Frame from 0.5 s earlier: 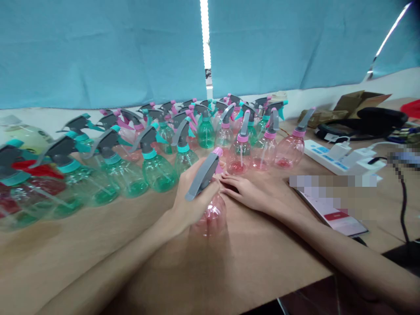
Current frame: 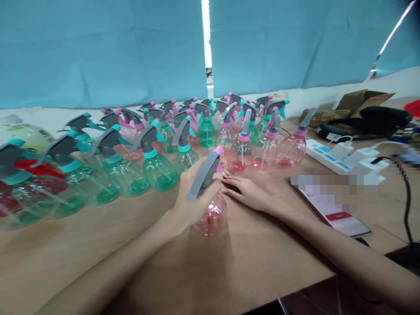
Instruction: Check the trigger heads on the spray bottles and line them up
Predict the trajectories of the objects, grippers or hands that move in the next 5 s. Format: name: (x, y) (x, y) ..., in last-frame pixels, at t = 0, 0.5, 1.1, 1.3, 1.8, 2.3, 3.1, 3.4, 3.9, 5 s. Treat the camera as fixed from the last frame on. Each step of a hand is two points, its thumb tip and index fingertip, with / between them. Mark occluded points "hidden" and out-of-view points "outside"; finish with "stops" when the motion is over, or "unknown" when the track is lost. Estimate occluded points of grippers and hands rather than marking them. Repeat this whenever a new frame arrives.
left hand: (215, 182)/(215, 180) (214, 183)/(216, 180) (212, 182)/(213, 183) (212, 181)/(214, 183) (213, 181)/(217, 180) (216, 180)/(218, 179) (217, 178)/(217, 179) (216, 176)/(220, 178) (215, 177)/(217, 179) (218, 173)/(220, 172)
right hand: (224, 191)/(217, 180) (224, 191)/(217, 181) (224, 192)/(217, 181) (224, 192)/(217, 181) (224, 192)/(217, 181) (224, 192)/(217, 180) (224, 192)/(218, 180) (224, 192)/(218, 181) (224, 192)/(218, 181) (227, 205)/(217, 184)

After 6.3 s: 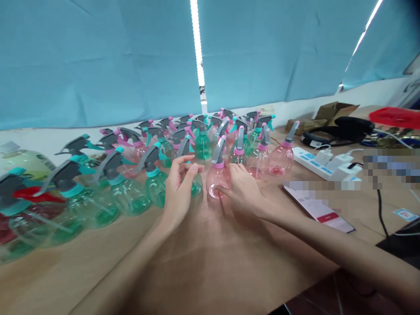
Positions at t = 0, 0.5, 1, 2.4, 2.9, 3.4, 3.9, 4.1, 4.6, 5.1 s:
pink spray bottle with grey trigger head: (218, 175) (212, 168) (218, 161) stops
pink spray bottle with grey trigger head: (238, 157) (238, 157) (238, 157) (231, 210) (214, 215) stops
left hand: (196, 165)/(194, 159) (200, 168)/(206, 173) (213, 175)/(216, 181) (241, 191)/(237, 183) (220, 197)/(225, 190) (218, 197)/(221, 197) (221, 196)/(221, 197) (222, 194)/(223, 191) (224, 195)/(229, 186) (227, 194)/(228, 185)
right hand: (216, 184)/(220, 168) (207, 177)/(216, 166) (240, 158)/(249, 146) unknown

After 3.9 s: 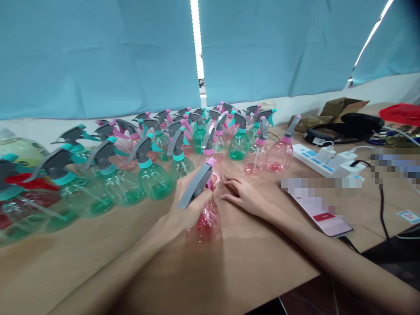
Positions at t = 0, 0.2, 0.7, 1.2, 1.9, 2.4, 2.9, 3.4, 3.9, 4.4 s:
left hand: (210, 189)/(211, 190) (212, 188)/(213, 185) (214, 189)/(220, 180) (217, 188)/(219, 179) (212, 192)/(217, 184) (215, 191)/(216, 190) (214, 193)/(217, 183) (214, 192)/(219, 179) (214, 192)/(217, 185) (213, 191)/(217, 184)

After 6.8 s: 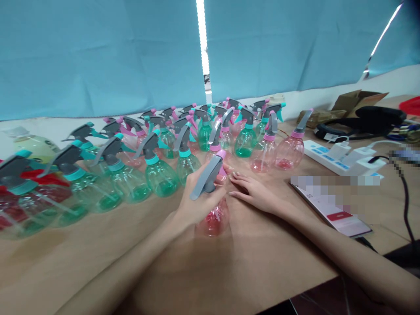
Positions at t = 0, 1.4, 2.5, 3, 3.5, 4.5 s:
pink spray bottle with grey trigger head: (211, 200) (212, 199) (210, 200) (209, 201) (210, 200) (261, 187)
left hand: (219, 188)/(227, 173) (220, 185)/(224, 175) (219, 186)/(227, 174) (219, 186)/(222, 185) (218, 186)/(224, 172) (285, 173)/(270, 146)

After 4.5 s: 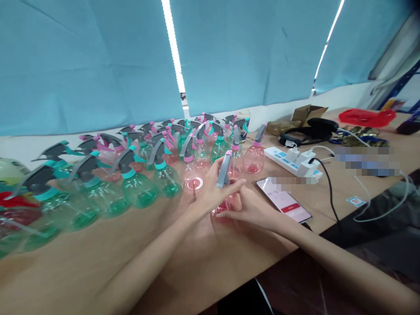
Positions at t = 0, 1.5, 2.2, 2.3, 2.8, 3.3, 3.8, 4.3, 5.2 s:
pink spray bottle with grey trigger head: (224, 192) (213, 162) stops
pink spray bottle with grey trigger head: (236, 155) (236, 155) (236, 155) (234, 158) (242, 178) (217, 205) (188, 215) (189, 213) (190, 211)
left hand: (242, 180)/(231, 158) (210, 216)/(215, 206) (210, 211)/(212, 203) (211, 209)/(213, 202) (228, 199)/(224, 189) (231, 190)/(224, 173) (195, 197)/(195, 195) (194, 199)/(194, 200) (195, 199)/(192, 201)
right hand: (220, 215)/(219, 183) (231, 162)/(235, 160) (227, 157)/(232, 149) (227, 158)/(233, 150) (234, 187)/(242, 174) (204, 229)/(216, 196) (209, 204)/(202, 203) (216, 201)/(210, 198) (217, 202)/(210, 193)

